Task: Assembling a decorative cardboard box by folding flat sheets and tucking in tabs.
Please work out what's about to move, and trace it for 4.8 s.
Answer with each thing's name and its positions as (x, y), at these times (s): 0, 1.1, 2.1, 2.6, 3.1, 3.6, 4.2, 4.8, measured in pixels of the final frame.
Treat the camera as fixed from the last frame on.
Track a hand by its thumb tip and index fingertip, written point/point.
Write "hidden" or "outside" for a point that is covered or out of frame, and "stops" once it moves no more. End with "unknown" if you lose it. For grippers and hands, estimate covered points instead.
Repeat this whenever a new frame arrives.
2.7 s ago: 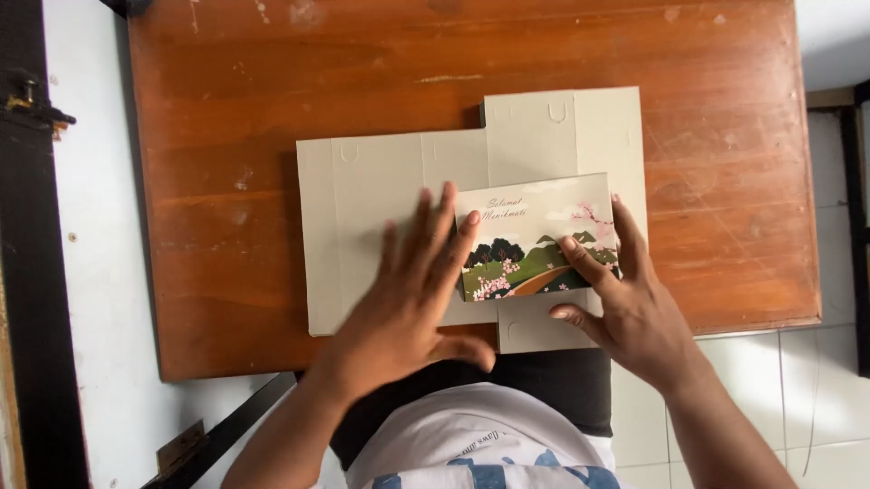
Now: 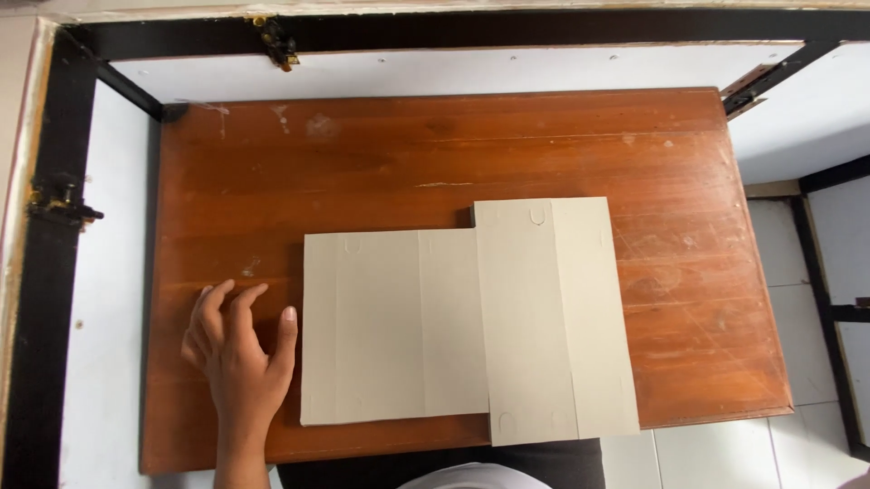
left hand: (289, 312)/(265, 291) (471, 295)/(468, 232) (491, 349)/(487, 309) (493, 353)/(489, 308) (497, 354)/(492, 306) (500, 347)/(491, 304) (517, 246)/(513, 258) (496, 231)/(505, 216)

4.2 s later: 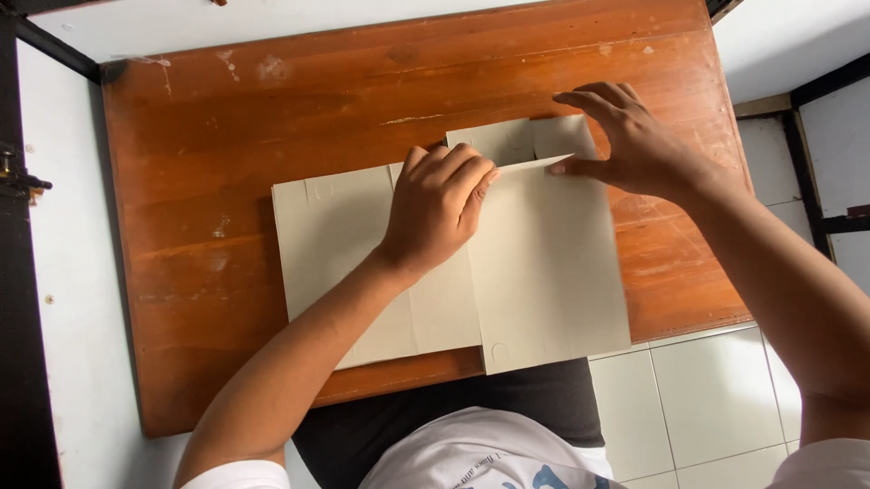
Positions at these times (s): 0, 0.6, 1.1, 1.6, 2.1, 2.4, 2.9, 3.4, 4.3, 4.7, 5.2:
left hand: (485, 169)/(482, 183) (466, 162)/(474, 144) (511, 230)/(520, 197) (537, 282)/(565, 229) (539, 281)/(563, 219) (537, 281)/(558, 211) (538, 280)/(561, 216) (544, 252)/(544, 185) (551, 184)/(552, 200) (564, 243)/(571, 196) (575, 288)/(591, 216)
right hand: (561, 165)/(556, 100) (593, 176)/(583, 173) (578, 261)/(571, 231) (550, 201)/(554, 184) (536, 205)/(551, 179) (545, 205)/(569, 159) (587, 198)/(627, 173) (602, 400)/(587, 306) (619, 324)/(601, 312) (611, 307)/(610, 273) (591, 305)/(601, 300)

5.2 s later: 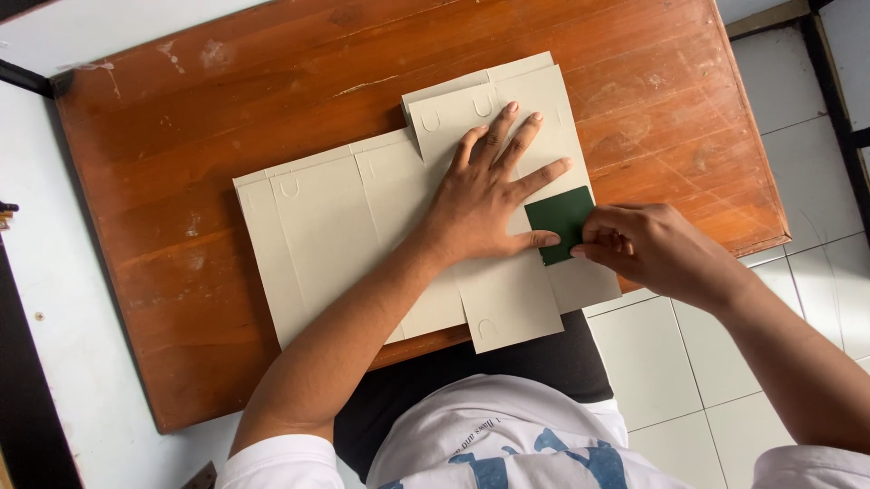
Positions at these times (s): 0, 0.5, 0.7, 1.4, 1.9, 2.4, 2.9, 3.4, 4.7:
left hand: (559, 240)/(568, 161) (566, 228)/(571, 159) (568, 229)/(572, 161) (563, 240)/(570, 169) (568, 238)/(572, 166) (555, 287)/(578, 166) (518, 180)/(512, 154) (523, 225)/(486, 127) (500, 241)/(488, 183)
right hand: (577, 255)/(589, 249) (564, 257)/(597, 263) (553, 258)/(606, 257) (568, 262)/(591, 254) (597, 257)/(634, 268) (632, 254)/(615, 222) (619, 275)/(623, 265) (592, 312)/(643, 222) (452, 287)/(468, 186)

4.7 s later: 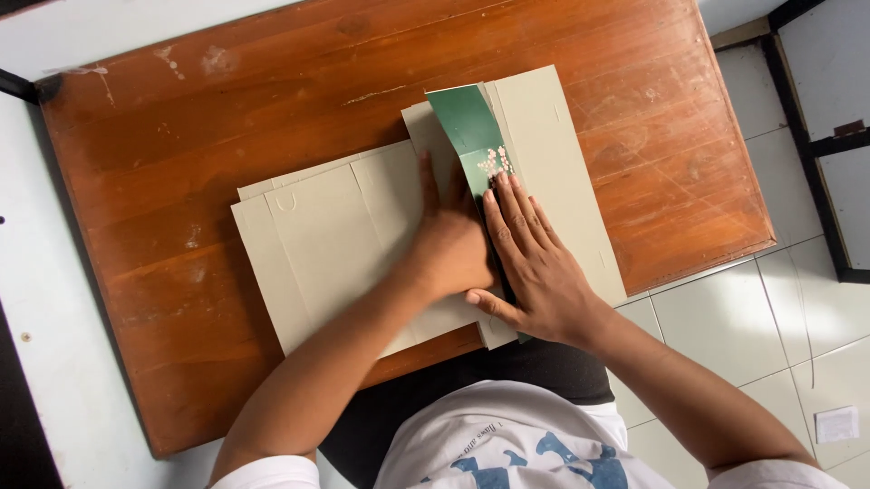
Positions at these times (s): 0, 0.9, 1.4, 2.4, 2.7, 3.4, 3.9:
left hand: (507, 248)/(495, 190) (493, 192)/(503, 130) (497, 196)/(502, 131) (512, 210)/(503, 128) (514, 209)/(504, 128) (417, 149)/(426, 134) (445, 236)/(413, 170)
right hand: (465, 294)/(480, 194) (488, 255)/(502, 192) (514, 151)/(538, 79) (532, 204)/(521, 116) (553, 247)/(537, 173) (506, 299)/(520, 203) (610, 249)/(573, 211)

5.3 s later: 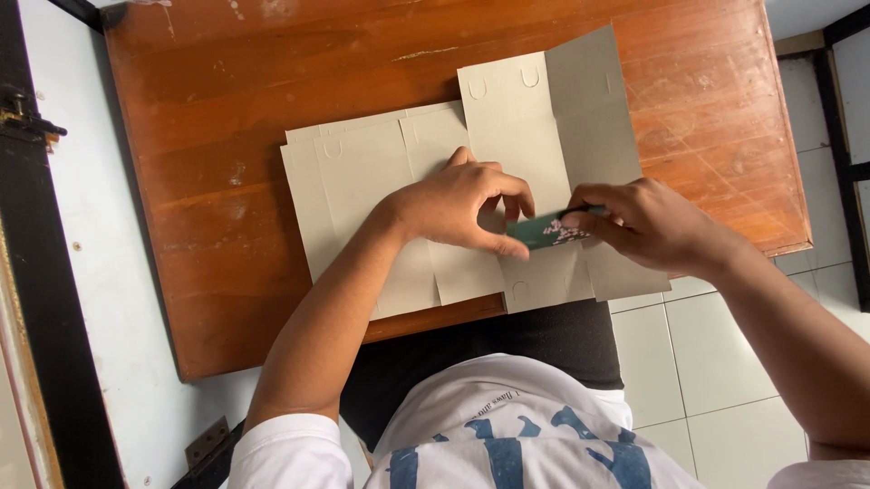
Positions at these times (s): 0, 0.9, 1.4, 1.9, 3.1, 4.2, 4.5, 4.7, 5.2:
flat cardboard box blank with green floral side: (476, 202) (472, 199) (471, 199) (472, 199) (474, 203) (466, 202) (472, 224) stops
left hand: (523, 264)/(518, 227) (489, 238)/(504, 182) (488, 236)/(506, 176) (497, 236)/(511, 181) (467, 196)/(431, 112) (461, 190)/(420, 121) (477, 222)/(425, 131) (476, 227)/(421, 145) (461, 226)/(444, 185)
right hand: (569, 222)/(576, 228) (507, 249)/(527, 245) (520, 234)/(545, 235) (571, 232)/(604, 224) (553, 313)/(536, 240) (480, 257)/(472, 112) (481, 266)/(483, 133) (474, 251)/(486, 130) (469, 239)/(488, 121)

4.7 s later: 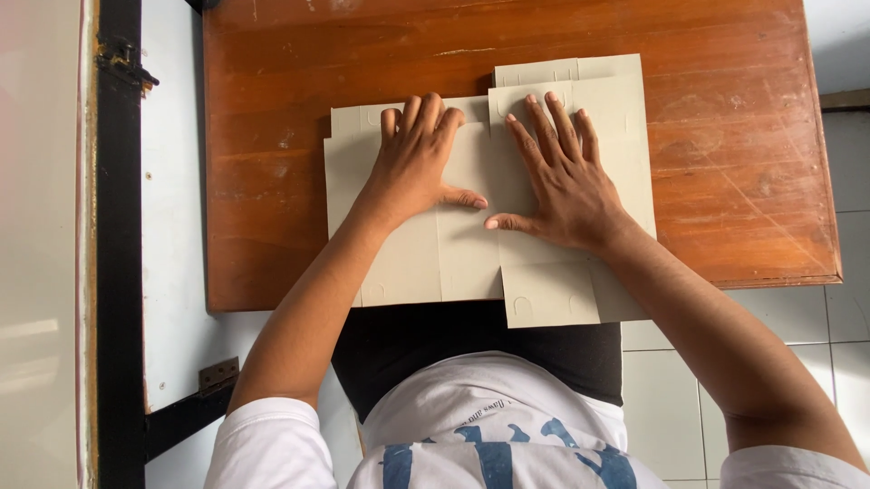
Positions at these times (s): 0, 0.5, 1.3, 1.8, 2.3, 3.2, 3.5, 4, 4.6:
flat cardboard box blank with green floral side: (487, 211) (485, 210) (484, 205) (484, 208) (484, 207) (487, 210) (484, 212) (484, 212) (497, 180)
left hand: (492, 211)/(452, 128) (478, 208)/(466, 164) (489, 232)/(467, 176) (489, 233)/(461, 178) (490, 232)/(460, 176) (458, 174)/(460, 159) (442, 134)/(456, 116) (457, 206)/(463, 184) (470, 229)/(477, 216)
right hand: (486, 229)/(510, 116) (483, 218)/(515, 111) (486, 174)/(485, 153) (427, 155)/(433, 95) (433, 153)/(441, 90) (485, 140)/(484, 108) (470, 323)/(471, 261) (481, 267)/(488, 270) (495, 218)/(490, 216)

